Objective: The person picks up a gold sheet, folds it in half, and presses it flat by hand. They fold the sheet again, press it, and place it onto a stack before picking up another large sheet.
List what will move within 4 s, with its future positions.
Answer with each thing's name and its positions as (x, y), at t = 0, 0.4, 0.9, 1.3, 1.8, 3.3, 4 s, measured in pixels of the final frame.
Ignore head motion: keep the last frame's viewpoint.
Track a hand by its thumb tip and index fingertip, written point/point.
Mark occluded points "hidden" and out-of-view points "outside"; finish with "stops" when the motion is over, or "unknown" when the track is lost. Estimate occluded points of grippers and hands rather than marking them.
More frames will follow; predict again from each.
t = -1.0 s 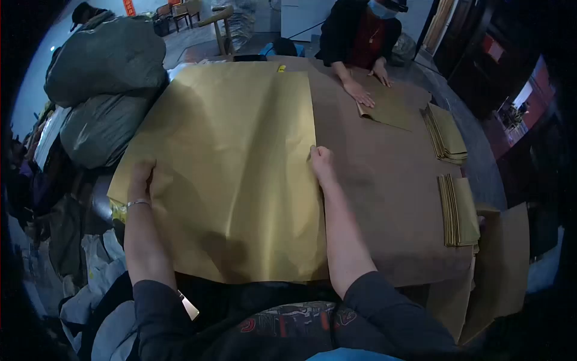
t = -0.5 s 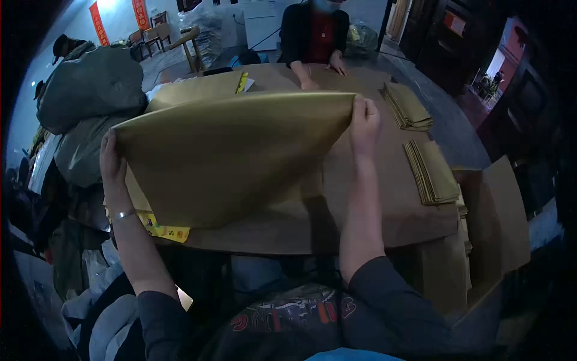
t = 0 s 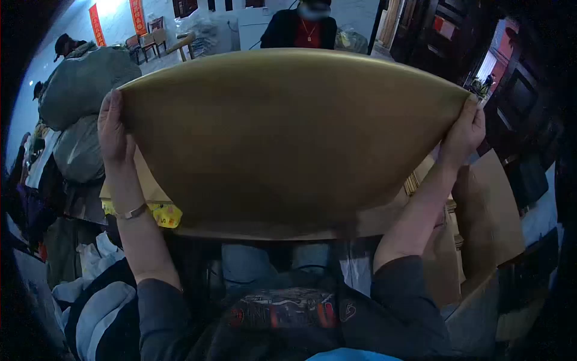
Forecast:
large gold paper sheet: (288, 131) (302, 181) (294, 178) (293, 185) (300, 191) (315, 194) (313, 195)
left hand: (111, 97)/(123, 91) (218, 113)/(221, 117) (235, 129)/(233, 135) (238, 133)/(233, 141) (238, 134)/(229, 139) (228, 143)/(219, 133) (233, 145)/(224, 136)
right hand: (474, 97)/(458, 97) (404, 117)/(408, 130) (361, 135)/(368, 141) (361, 135)/(369, 141) (367, 157)/(373, 162) (393, 204)/(394, 199) (393, 205)/(393, 200)

